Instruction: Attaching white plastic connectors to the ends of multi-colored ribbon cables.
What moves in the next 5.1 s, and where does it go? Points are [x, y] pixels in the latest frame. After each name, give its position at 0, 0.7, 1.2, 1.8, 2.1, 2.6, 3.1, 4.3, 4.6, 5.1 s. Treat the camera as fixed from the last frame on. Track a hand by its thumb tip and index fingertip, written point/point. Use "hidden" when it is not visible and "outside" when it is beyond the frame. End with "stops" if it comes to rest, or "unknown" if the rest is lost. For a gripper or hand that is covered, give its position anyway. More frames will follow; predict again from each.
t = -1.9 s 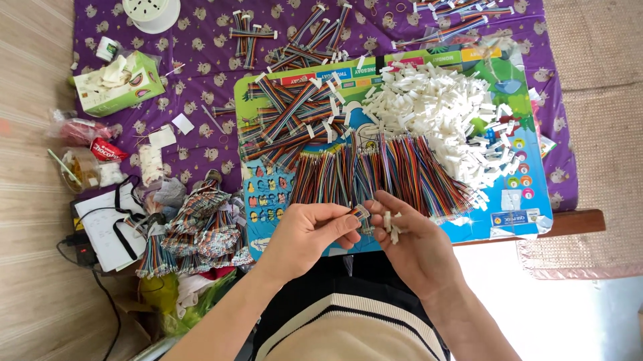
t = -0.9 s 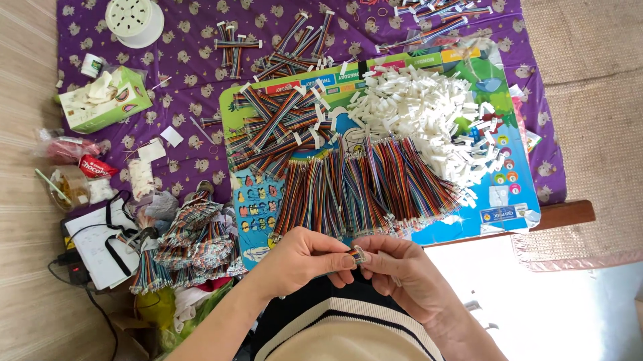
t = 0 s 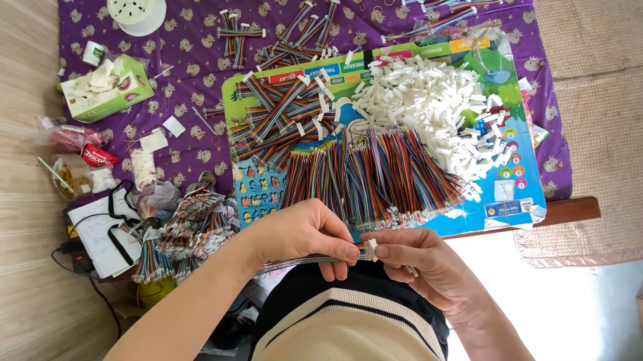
multi-colored ribbon cable: [313, 259] [317, 254] [315, 255] [311, 254] [350, 242] [351, 238] [355, 243] [364, 226] [364, 226] [280, 115]
white plastic connector: [372, 249] [372, 247] [370, 249] [366, 252] [366, 244] [366, 242] [369, 245] [379, 232] [374, 228] [307, 102]
handful of white plastic connectors: [411, 270] [413, 271] [410, 273] [400, 249] [401, 246] [401, 248] [402, 252] [412, 264] stops
left hand: [359, 258]/[353, 267] [360, 254]/[353, 264] [358, 256]/[348, 265] [354, 258]/[347, 268] [356, 254]/[347, 264] [361, 250]/[355, 265] [352, 249]/[335, 270] [358, 239]/[350, 240] [361, 236]/[355, 234] [353, 202]/[349, 212]
right hand: [377, 253]/[364, 240] [377, 253]/[363, 240] [375, 255]/[363, 241] [371, 258]/[360, 252] [369, 251]/[366, 244] [368, 250]/[364, 243] [367, 251]/[367, 257] [378, 235]/[378, 232] [375, 231]/[370, 231] [372, 225]/[386, 226]

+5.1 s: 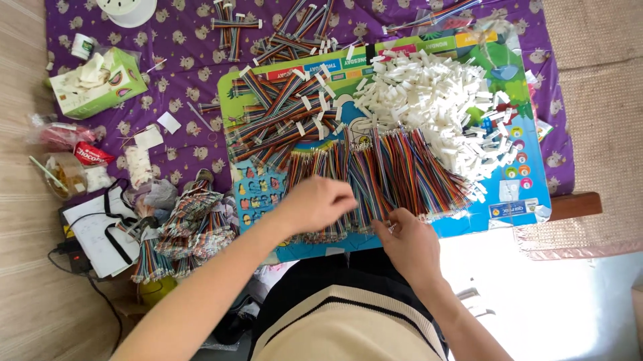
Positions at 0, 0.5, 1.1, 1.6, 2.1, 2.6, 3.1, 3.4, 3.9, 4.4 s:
multi-colored ribbon cable: [380, 196] [386, 194] [355, 208] [343, 259] [341, 266] [336, 265] [341, 262] [344, 266] [336, 258] [329, 257]
handful of white plastic connectors: [415, 267] [414, 265] [403, 253] [393, 241] hidden hidden hidden hidden hidden hidden
left hand: [355, 205]/[351, 214] [391, 222]/[382, 237] [351, 164]/[365, 163] [392, 240]/[392, 245] [382, 238]/[389, 242] [383, 238]/[392, 239] [380, 236]/[388, 237] [380, 237]/[389, 241] [375, 229]/[384, 231] [371, 231]/[377, 235]
right hand: [374, 226]/[388, 227] [402, 237]/[393, 253] [368, 261]/[356, 275] [394, 200]/[383, 222] [393, 207]/[408, 254] [385, 211]/[364, 222] [395, 206]/[407, 249] [393, 204]/[411, 246] [394, 205]/[407, 252] [393, 206]/[393, 246]

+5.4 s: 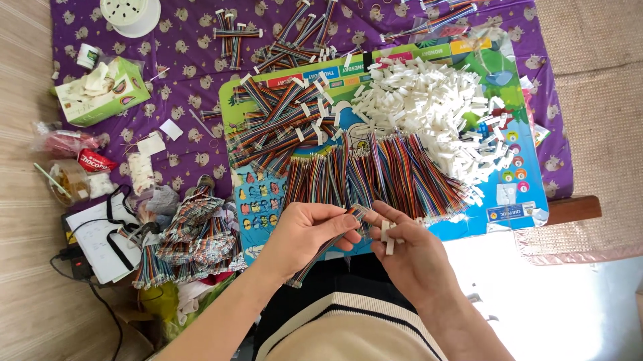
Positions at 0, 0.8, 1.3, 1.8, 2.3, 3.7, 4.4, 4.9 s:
multi-colored ribbon cable: [327, 246] [323, 279] [312, 270] [312, 268] [313, 263] [356, 252] [316, 264] [314, 264]
white plastic connector: [385, 230] [365, 249] [374, 247] stops
handful of white plastic connectors: [390, 242] hidden hidden hidden hidden hidden [398, 270] [399, 271]
left hand: [355, 221]/[363, 225] [370, 273]/[365, 285] [359, 265]/[354, 274] stops
right hand: [387, 233]/[374, 204] [371, 251]/[354, 235] [381, 254]/[369, 240] [381, 257]/[368, 245] [381, 252]/[370, 241] [372, 246]/[362, 243] [377, 251]/[365, 235] [378, 254]/[369, 244]

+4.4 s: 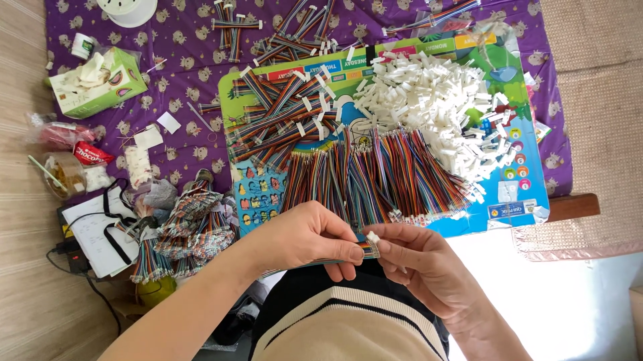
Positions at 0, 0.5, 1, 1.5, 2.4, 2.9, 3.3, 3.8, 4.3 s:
multi-colored ribbon cable: [320, 261] [317, 261] [314, 265] [313, 265] [316, 266] [311, 265] [325, 265] [358, 254] [357, 246]
white plastic connector: [374, 243] [375, 247] [376, 252] [375, 253] [373, 253] [372, 258] [374, 258] [371, 253] [369, 243]
handful of white plastic connectors: [402, 268] [402, 269] hidden hidden hidden [402, 254] [404, 255] [402, 250] [404, 247]
right hand: [381, 248]/[369, 232] [381, 251]/[372, 241] [381, 257]/[371, 246] [379, 257]/[371, 248] [377, 260]/[372, 254] [373, 265]/[371, 255] [376, 264]/[370, 257] [373, 257]/[370, 255] [368, 247]/[366, 244]

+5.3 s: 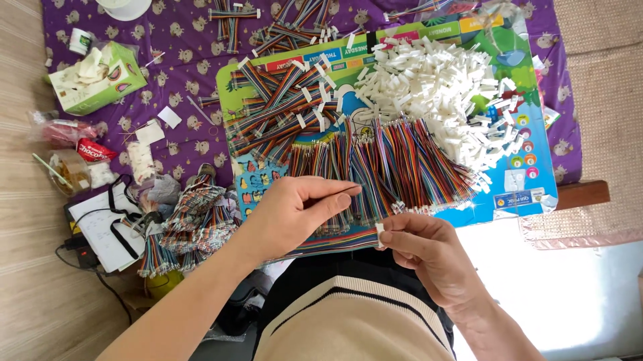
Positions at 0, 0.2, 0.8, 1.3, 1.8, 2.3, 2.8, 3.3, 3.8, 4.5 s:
multi-colored ribbon cable: [327, 245] [339, 247] [326, 262] [342, 212] [298, 121] stops
multi-colored ribbon cable: hidden hidden hidden hidden [379, 188] [399, 189] [380, 165] [382, 168] [383, 214] [385, 232]
white plastic connector: [381, 236] [383, 236] [382, 240] [373, 206] [331, 101] stops
left hand: [348, 201]/[360, 190] [361, 226]/[369, 228] [369, 241]/[369, 252] [337, 219]/[331, 231] [385, 221]/[367, 226] [406, 227]/[417, 229] [411, 184]/[421, 187] [352, 111]/[367, 110] [406, 168]/[396, 195] [419, 190]/[422, 198]
right hand: [382, 236]/[381, 231] [384, 238]/[381, 232] [385, 244]/[379, 235] [398, 228]/[392, 223] [394, 221]/[397, 237] [418, 244]/[408, 253] [406, 216]/[431, 239] [412, 217]/[413, 234] [389, 150]/[395, 171] [415, 168]/[409, 185]

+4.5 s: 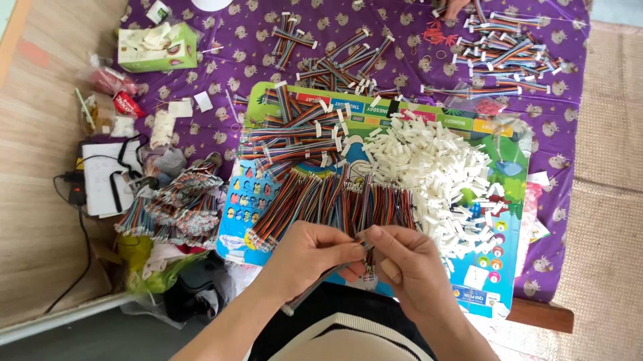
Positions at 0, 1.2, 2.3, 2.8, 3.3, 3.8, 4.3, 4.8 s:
multi-colored ribbon cable: [323, 276] [345, 266] [337, 281] [298, 287] [296, 283] [337, 278] [333, 276] [338, 271]
white plastic connector: hidden [349, 256] [353, 269] [355, 276] [350, 277] [352, 278] [346, 276] [353, 266]
left hand: [364, 251]/[366, 259] [347, 273]/[357, 278] [340, 289]/[342, 297] [333, 287]/[337, 294] [332, 285]/[330, 294] [337, 287]/[327, 294] [330, 280]/[324, 296] [344, 273]/[331, 289]
right hand: [372, 231]/[361, 244] [355, 268]/[338, 250] [356, 281]/[350, 270] [361, 281]/[353, 267] [355, 282]/[349, 271] [354, 282]/[353, 276] [344, 279]/[346, 277] [352, 271]/[351, 265]

